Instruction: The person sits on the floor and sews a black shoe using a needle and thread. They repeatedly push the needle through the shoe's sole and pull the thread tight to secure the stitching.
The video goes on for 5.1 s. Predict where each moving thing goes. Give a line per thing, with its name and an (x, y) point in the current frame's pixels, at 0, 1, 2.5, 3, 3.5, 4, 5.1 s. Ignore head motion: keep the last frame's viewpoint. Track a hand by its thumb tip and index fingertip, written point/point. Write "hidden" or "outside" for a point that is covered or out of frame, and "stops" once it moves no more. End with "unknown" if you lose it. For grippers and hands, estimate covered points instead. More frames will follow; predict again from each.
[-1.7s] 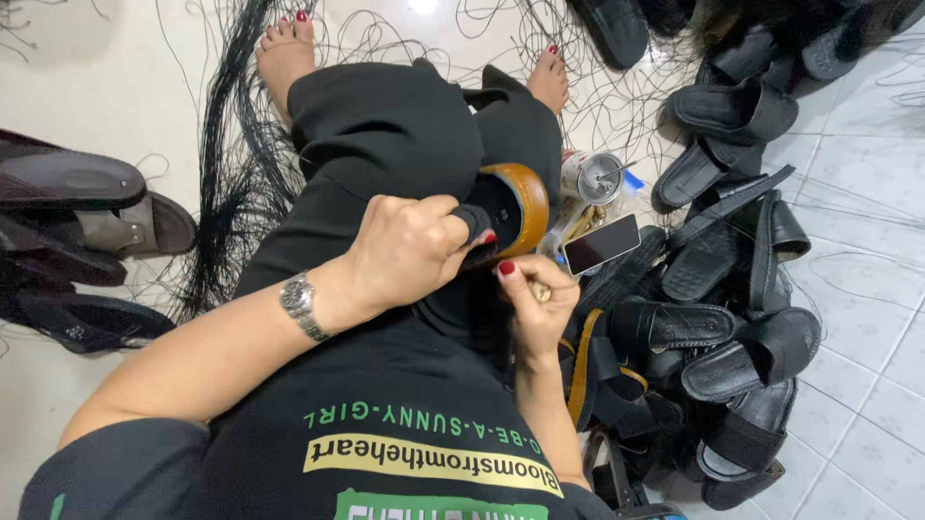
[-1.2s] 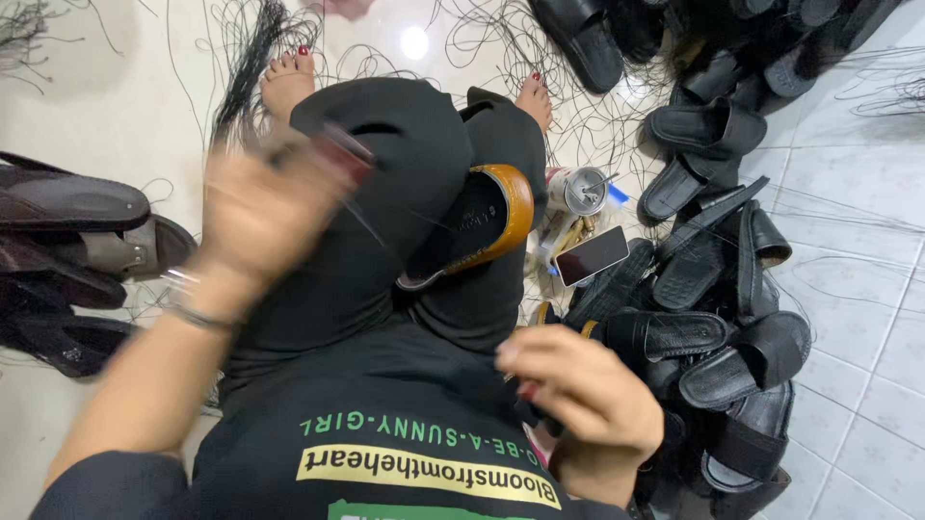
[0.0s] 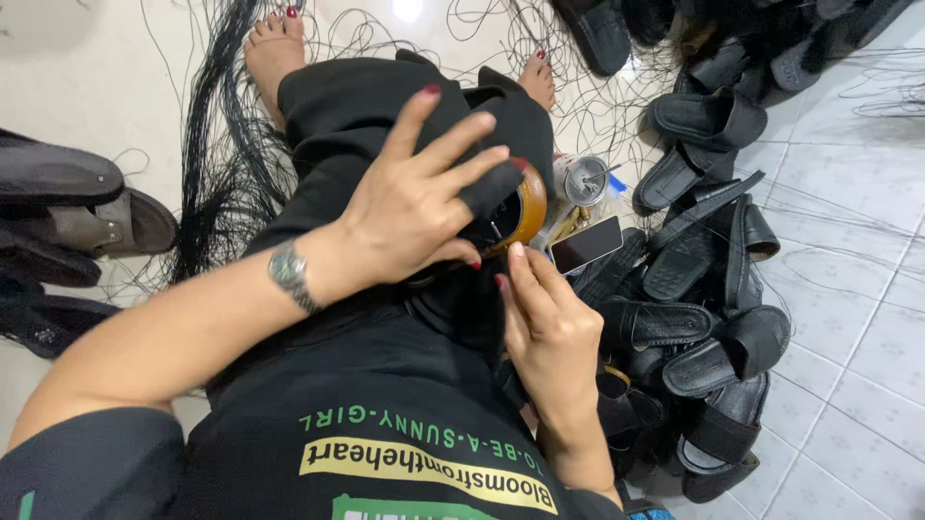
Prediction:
wooden-handled sewing awl: (517, 263) (528, 288) (548, 296) (550, 310) (517, 313) (783, 378) (543, 284)
black sewing thread: (483, 248) (487, 265) (513, 269) (503, 275) (465, 285) (402, 212) (397, 191)
left hand: (484, 256)/(485, 196) (464, 261)/(439, 265) (475, 271)/(494, 252) (483, 259)/(496, 212) (457, 290)/(439, 281) (247, 111)/(225, 111) (227, 73)/(201, 49)
right hand: (505, 282)/(510, 251) (547, 319)/(534, 278) (557, 333)/(536, 282) (512, 311)/(517, 304) (491, 294)/(481, 282) (759, 355)/(809, 362) (543, 311)/(532, 273)

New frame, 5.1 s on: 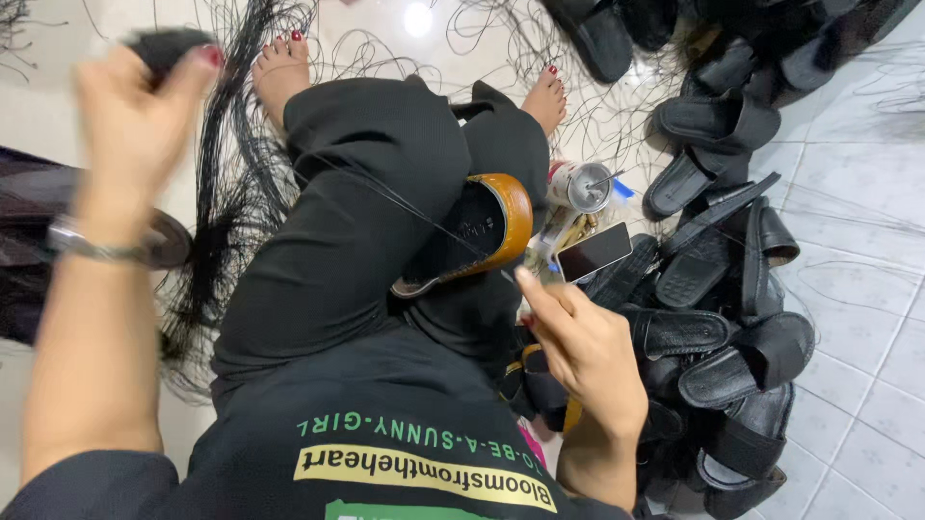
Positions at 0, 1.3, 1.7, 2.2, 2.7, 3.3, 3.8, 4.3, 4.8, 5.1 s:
black sandal with tan sole: (474, 234) (474, 234) (474, 234) (501, 222) (496, 226) (479, 234) (479, 234) (468, 209) (472, 226) (475, 221)
wooden-handled sewing awl: (535, 289) (519, 262) (518, 269) (554, 310) (590, 305) (519, 336) (850, 405) (501, 252) (519, 298) (522, 295)
black sewing thread: (390, 199) (460, 243) (489, 261) (507, 280) (523, 284) (470, 291) (366, 205) (385, 193) (471, 266) (470, 262)
left hand: (219, 92)/(194, 69) (461, 289)/(450, 258) (478, 263)/(482, 246) (487, 264)/(504, 222) (477, 264)/(478, 241) (460, 276)/(441, 267) unknown
right hand: (536, 316)/(522, 278) (526, 291)/(526, 269) (517, 292)/(515, 264) (505, 309)/(514, 300) (548, 310)/(547, 310) (478, 308)/(473, 290) (832, 364)/(897, 391) (480, 227)/(498, 178) (482, 270)/(485, 279) (479, 273)/(483, 278)

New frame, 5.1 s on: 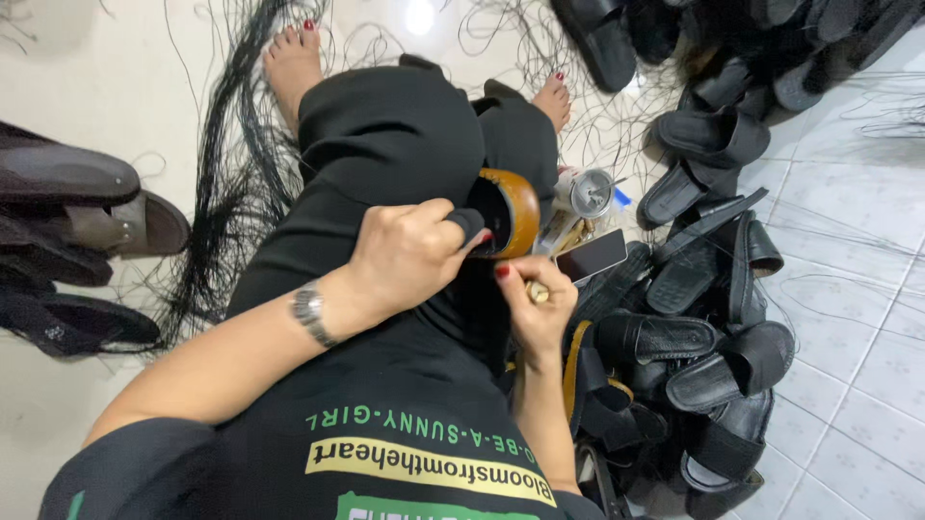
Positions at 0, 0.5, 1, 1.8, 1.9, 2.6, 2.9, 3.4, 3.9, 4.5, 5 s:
black sandal with tan sole: (500, 217) (491, 221) (507, 224) (496, 232) (496, 232) (500, 235) (503, 235) (496, 231) stops
wooden-handled sewing awl: (538, 292) (552, 300) (546, 297) (508, 278) (505, 279) (543, 336) (553, 324) (528, 341) (574, 322) (531, 334) (547, 296)
black sewing thread: (490, 257) (418, 227) (481, 251) (463, 278) (360, 258) (499, 295) (506, 295) (470, 284) (502, 290) (492, 288) (419, 243)
left hand: (478, 233)/(439, 249) (92, 84)/(70, 94) (476, 265)/(478, 206) (457, 318)/(462, 281) (467, 297)/(475, 291) (479, 267)/(492, 237) (485, 270)/(489, 235) (426, 271)/(426, 236) (445, 267)/(446, 259) (476, 267)/(435, 270) (148, 141)/(70, 112)
right hand: (496, 268)/(499, 273) (536, 308)/(524, 271) (542, 324)/(521, 257) (511, 299)/(515, 284) (506, 299)/(506, 276) (502, 324)/(508, 316) (519, 327)/(523, 323) (520, 300)/(514, 295) (562, 298)/(569, 272) (479, 315)/(478, 308) (535, 306)/(518, 269)

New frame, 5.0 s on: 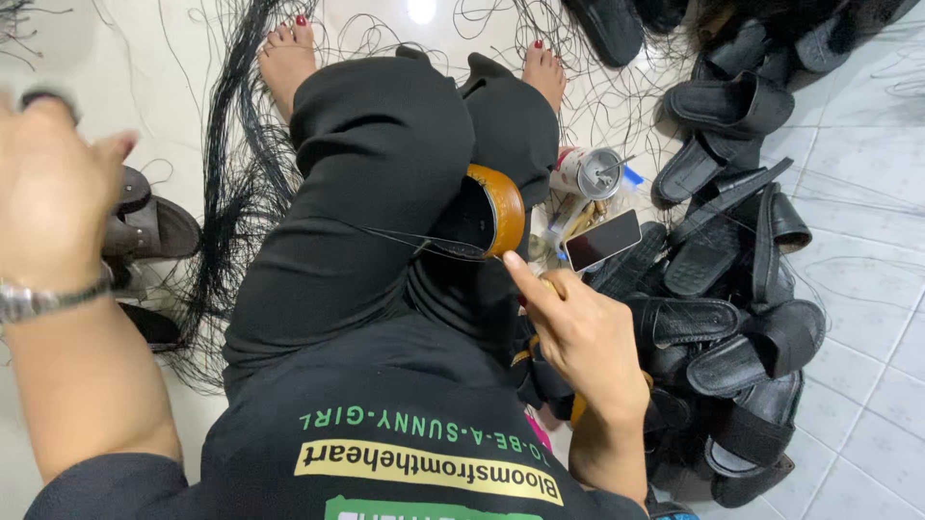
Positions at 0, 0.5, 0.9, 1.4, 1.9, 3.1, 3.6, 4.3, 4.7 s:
black sandal with tan sole: (480, 217) (499, 218) (483, 236) (483, 236) (484, 241) (473, 236) (473, 236) (473, 236) (489, 236)
wooden-handled sewing awl: (543, 286) (539, 289) (509, 295) (497, 282) (542, 339) (836, 431) (525, 306) (539, 301) (543, 304)
black sewing thread: (419, 240) (474, 250) (457, 272) (478, 284) (492, 302) (388, 237) (477, 272) (399, 250) (471, 265)
left hand: (147, 151)/(72, 127) (487, 256)/(457, 215) (452, 281)/(418, 273) (468, 294)/(476, 278) (469, 277)/(482, 242) unknown
right hand: (533, 297)/(511, 259) (531, 321)/(511, 252) (503, 319)/(511, 282) (506, 303)/(501, 281) (495, 338)/(505, 335) (816, 383)/(873, 405) (489, 281)/(490, 290) (532, 311)/(508, 276) (540, 330)/(510, 268)

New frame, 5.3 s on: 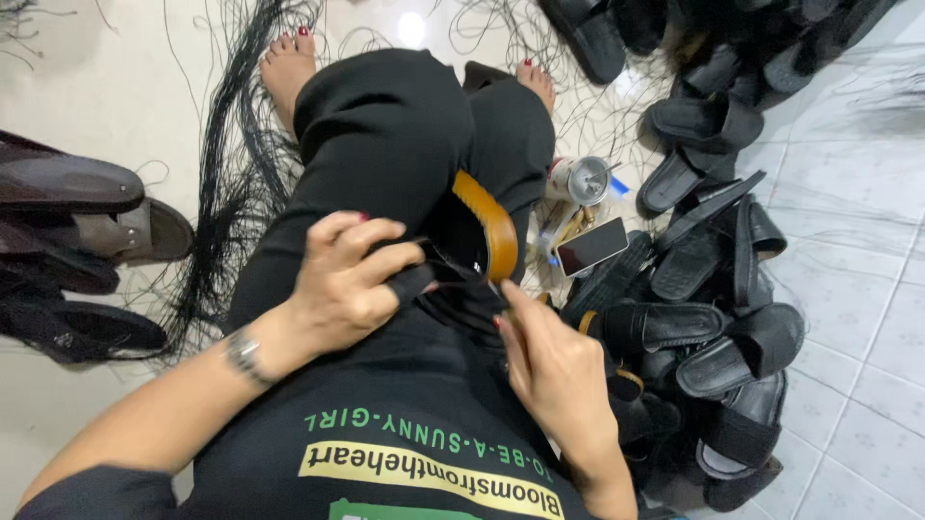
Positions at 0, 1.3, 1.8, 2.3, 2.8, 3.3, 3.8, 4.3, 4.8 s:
wooden-handled sewing awl: (500, 295) (516, 302) (521, 315) (480, 281) (528, 333) (542, 323) (480, 337) (498, 355) (831, 402)
black sewing thread: (441, 260) (344, 263) (347, 267) (442, 263) (480, 298) (484, 298) (431, 301) (439, 311) (390, 252)
left hand: (442, 283)/(427, 262) (446, 285)/(453, 277) (456, 296)/(449, 287) (437, 277)/(443, 260) (457, 275)/(468, 235) (470, 278)/(479, 234) (437, 302)/(430, 292) (424, 293)/(424, 282) unknown
right hand: (502, 316)/(503, 281) (516, 311)/(491, 287) (521, 335)/(497, 281) (491, 301)/(490, 284) (498, 328)/(498, 313) (499, 327)/(504, 329) (450, 319)/(443, 303) (440, 341)/(441, 310) (833, 384)/(861, 377)

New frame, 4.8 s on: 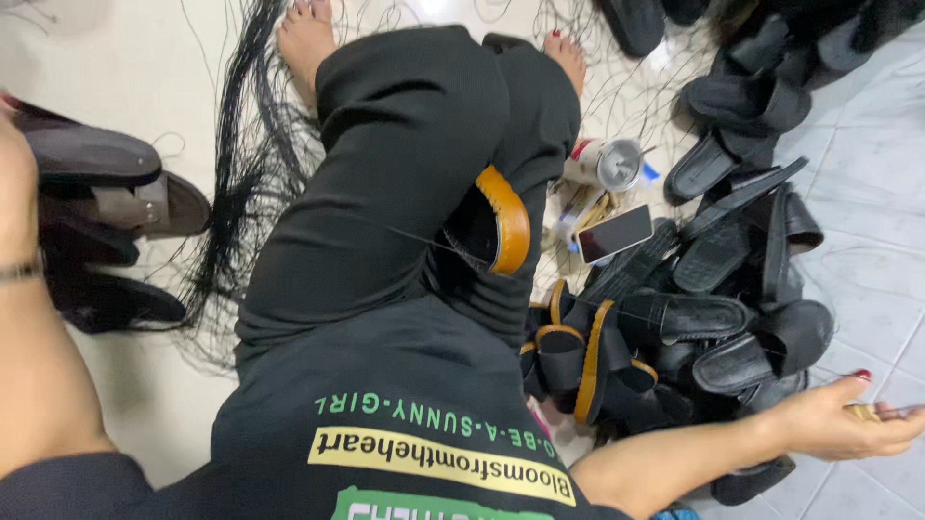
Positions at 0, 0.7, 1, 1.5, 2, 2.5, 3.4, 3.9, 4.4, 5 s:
black sandal with tan sole: (488, 224) (488, 224) (488, 224) (488, 224) (488, 224) (512, 218) (493, 225) (493, 225) (495, 228) (487, 222)
wooden-handled sewing awl: (866, 413) (535, 293) (541, 296) (538, 399) (554, 290) (542, 289) (514, 289) (538, 304) (550, 331) (502, 334)
black sewing thread: (405, 234) (475, 278) (491, 257) (406, 251) (450, 252) (486, 254) (385, 249) (365, 236) (501, 296) (448, 301)
right hand: (870, 394)/(904, 390) (490, 279)/(498, 269) (501, 262)/(498, 273) (520, 387)/(494, 358) (543, 296)/(521, 260) (539, 312)/(529, 256) (521, 312)/(514, 284) (539, 323)/(522, 288) (509, 335)/(516, 332) (477, 316)/(467, 295)

